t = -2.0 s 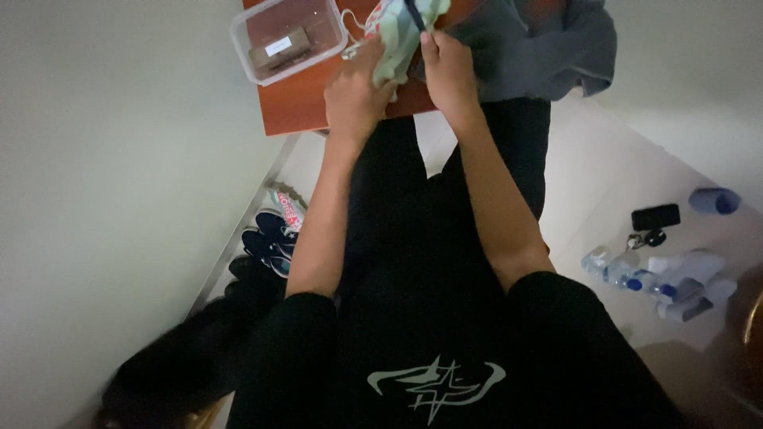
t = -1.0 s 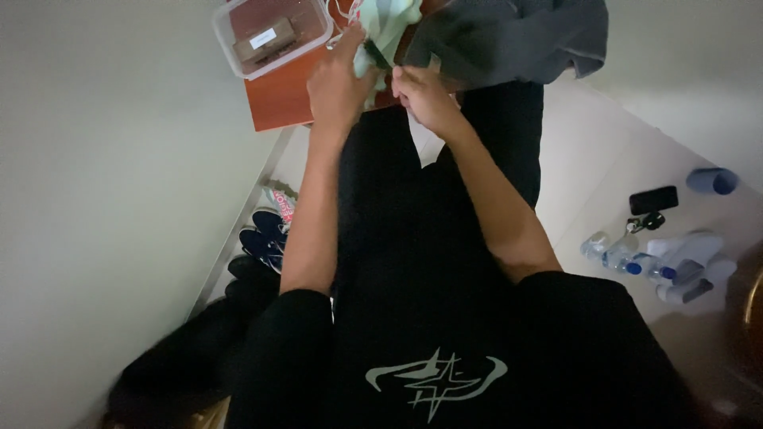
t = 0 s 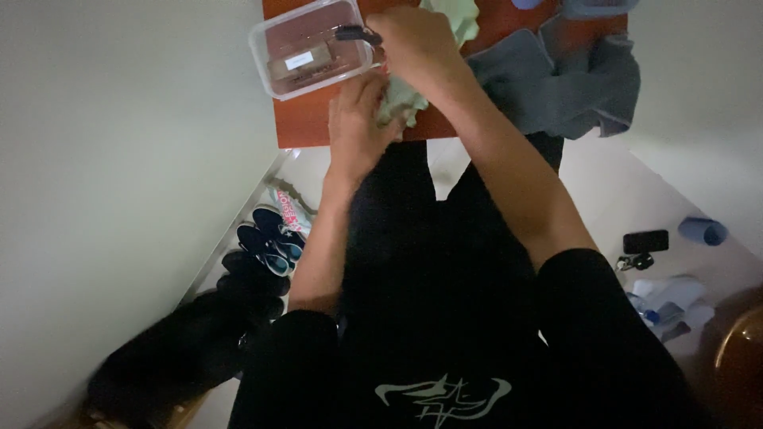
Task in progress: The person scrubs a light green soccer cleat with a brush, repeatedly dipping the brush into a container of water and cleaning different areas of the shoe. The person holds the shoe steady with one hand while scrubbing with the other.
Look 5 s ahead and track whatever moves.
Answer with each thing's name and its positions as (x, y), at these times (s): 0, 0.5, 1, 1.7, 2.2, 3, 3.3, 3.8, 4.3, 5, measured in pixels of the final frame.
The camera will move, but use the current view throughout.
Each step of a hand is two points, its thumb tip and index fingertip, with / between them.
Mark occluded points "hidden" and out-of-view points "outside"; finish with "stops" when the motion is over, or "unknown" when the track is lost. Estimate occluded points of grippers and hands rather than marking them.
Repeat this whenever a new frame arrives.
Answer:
light green soccer cleat: (415, 74) (424, 58) (418, 58) (415, 64) (431, 40) (415, 51) (414, 51) (416, 49) (414, 53) (418, 55)
black long-handled brush: (370, 37) (343, 45) (349, 45) stops
gray cloth: (556, 86) (556, 86) (556, 86) (560, 86) (563, 77) (550, 72) (542, 70) (527, 73) (536, 69) (548, 72)
left hand: (404, 116)/(387, 79) (397, 113)/(383, 84) (438, 100)/(432, 71) (463, 119)/(474, 104) (427, 91)/(433, 80) (397, 103)/(397, 65) (393, 109)/(395, 63) (404, 110)/(393, 63) (390, 104)/(390, 59) (398, 101)/(401, 82)
right hand: (388, 42)/(379, 37) (368, 38)/(367, 38) (445, 38)/(444, 20) (471, 117)/(474, 101) (473, 78)/(473, 80) (434, 65)/(434, 67) (424, 85)/(419, 83) (396, 103)/(397, 99) (440, 80)/(440, 81) (452, 78)/(466, 52)

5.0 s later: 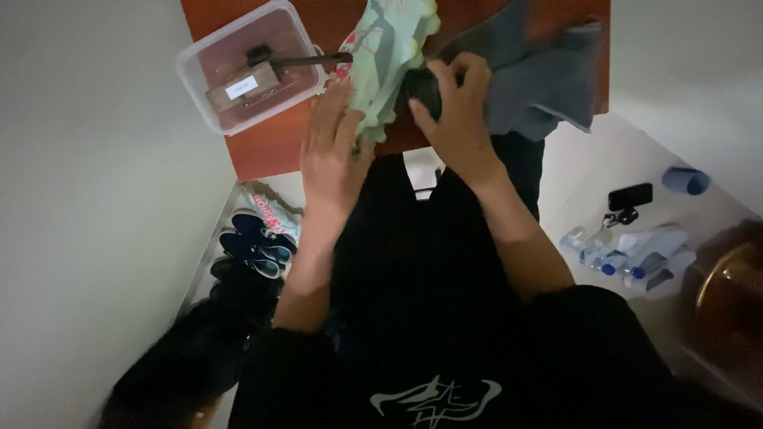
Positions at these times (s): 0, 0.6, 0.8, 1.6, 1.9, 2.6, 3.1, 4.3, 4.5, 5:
light green soccer cleat: (377, 72) (375, 83) (375, 83) (375, 83) (375, 83) (363, 73) (350, 88) (350, 88) (350, 88) (370, 76)
black long-handled brush: (300, 60) (300, 60) (300, 60) (300, 60) (300, 60) (300, 60) (291, 64) (294, 52) (351, 43) (486, 60)
gray cloth: (522, 79) (535, 79) (542, 76) (540, 73) (548, 73) stops
left hand: (361, 132)/(360, 118) (489, 131)/(497, 113) (516, 123)/(529, 93) (550, 86)/(562, 53) (540, 91)/(554, 53) (354, 109)/(340, 67) (271, 128)/(258, 116) (265, 125)/(248, 103) (293, 115)/(266, 89) (362, 137)/(366, 99)
right hand: (417, 99)/(429, 70) (552, 92)/(554, 70) (593, 83)/(592, 61) (549, 85)/(593, 37) (552, 87)/(600, 37) (379, 85)/(374, 55) (317, 80)/(291, 57) (328, 54)/(319, 51) (379, 49)/(372, 46) (501, 69)/(493, 63)

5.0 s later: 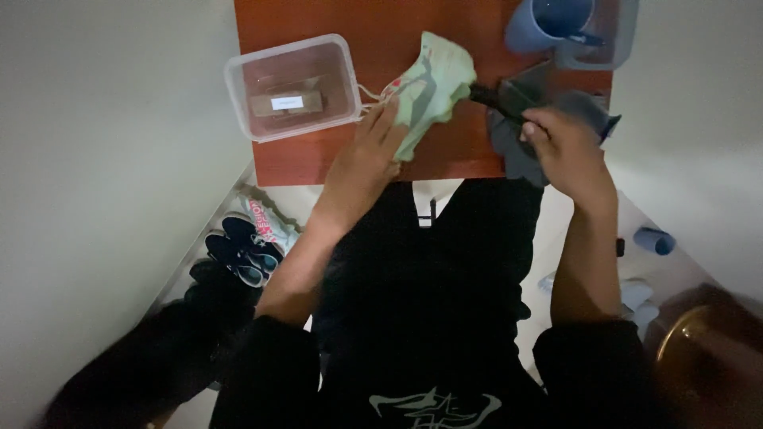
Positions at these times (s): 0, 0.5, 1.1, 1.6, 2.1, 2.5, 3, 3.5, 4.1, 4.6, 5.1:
light green soccer cleat: (408, 110) (407, 124) (401, 124) stops
black long-handled brush: (510, 112) (501, 112) (474, 118) (459, 130) (482, 123) (455, 138) (457, 124) (453, 130) (453, 134) (467, 129) (484, 117)
left hand: (390, 163)/(403, 130) (398, 157)/(414, 127) (427, 144)/(434, 99) stops
right hand: (527, 123)/(519, 117) (522, 113)/(521, 117) (470, 117)/(493, 125) (460, 123)/(482, 130) (483, 112)/(506, 127) (459, 133)/(485, 142) (463, 125)/(485, 137) (462, 132)/(488, 139) (457, 133)/(483, 142) (466, 130)/(495, 149) (491, 111)/(512, 141)

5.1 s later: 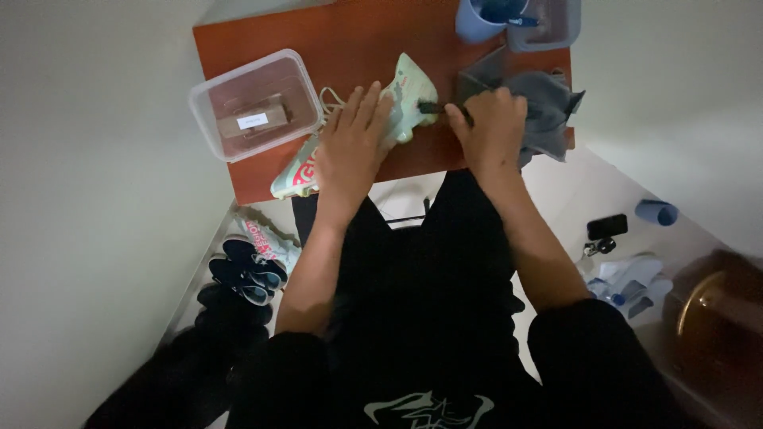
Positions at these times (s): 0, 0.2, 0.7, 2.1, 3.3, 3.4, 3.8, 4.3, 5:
black long-handled brush: (451, 110) (429, 126) (454, 108) (437, 118) (451, 110) (448, 113) (452, 111) (443, 123) (459, 115)
right hand: (448, 103)/(473, 129) (419, 130)/(447, 135) (452, 103)/(467, 121) (434, 120)/(444, 146) (451, 111)/(455, 136) (447, 112)/(457, 144) (452, 109)/(456, 141) (441, 119)/(453, 151) (459, 114)/(464, 145)

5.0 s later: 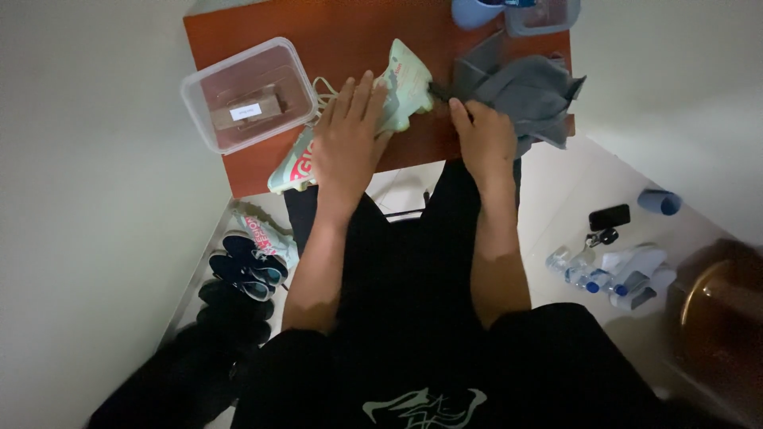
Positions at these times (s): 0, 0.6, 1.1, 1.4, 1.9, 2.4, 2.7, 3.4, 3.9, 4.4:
black long-handled brush: (454, 102) (451, 102) (445, 107) (419, 122) (422, 110) (418, 112) (436, 102) (403, 135) (450, 101) (408, 125)
right hand: (454, 101)/(460, 133) (451, 102)/(460, 134) (445, 105)/(447, 134) (417, 121)/(435, 149) (421, 111)/(433, 136) (417, 112)/(420, 135) (438, 104)/(443, 134) (402, 136)/(427, 159) (451, 102)/(458, 132) (407, 124)/(426, 150)

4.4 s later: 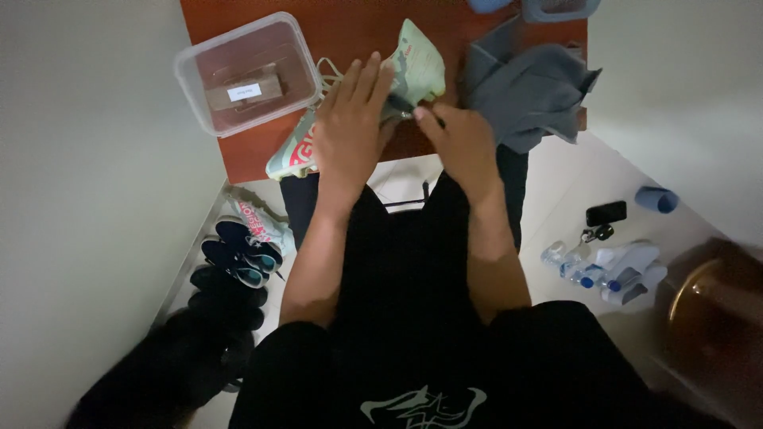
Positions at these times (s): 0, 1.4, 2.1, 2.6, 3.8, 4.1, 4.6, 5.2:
black long-handled brush: (418, 112) (432, 107) (450, 92) (422, 115) (459, 92) (448, 95) (440, 101) (416, 119)
right hand: (417, 112)/(436, 140) (430, 106)/(442, 136) (450, 93)/(459, 125) (421, 112)/(438, 144) (458, 92)/(461, 126) (448, 97)/(449, 128) (439, 100)/(455, 136) (415, 121)/(430, 153)

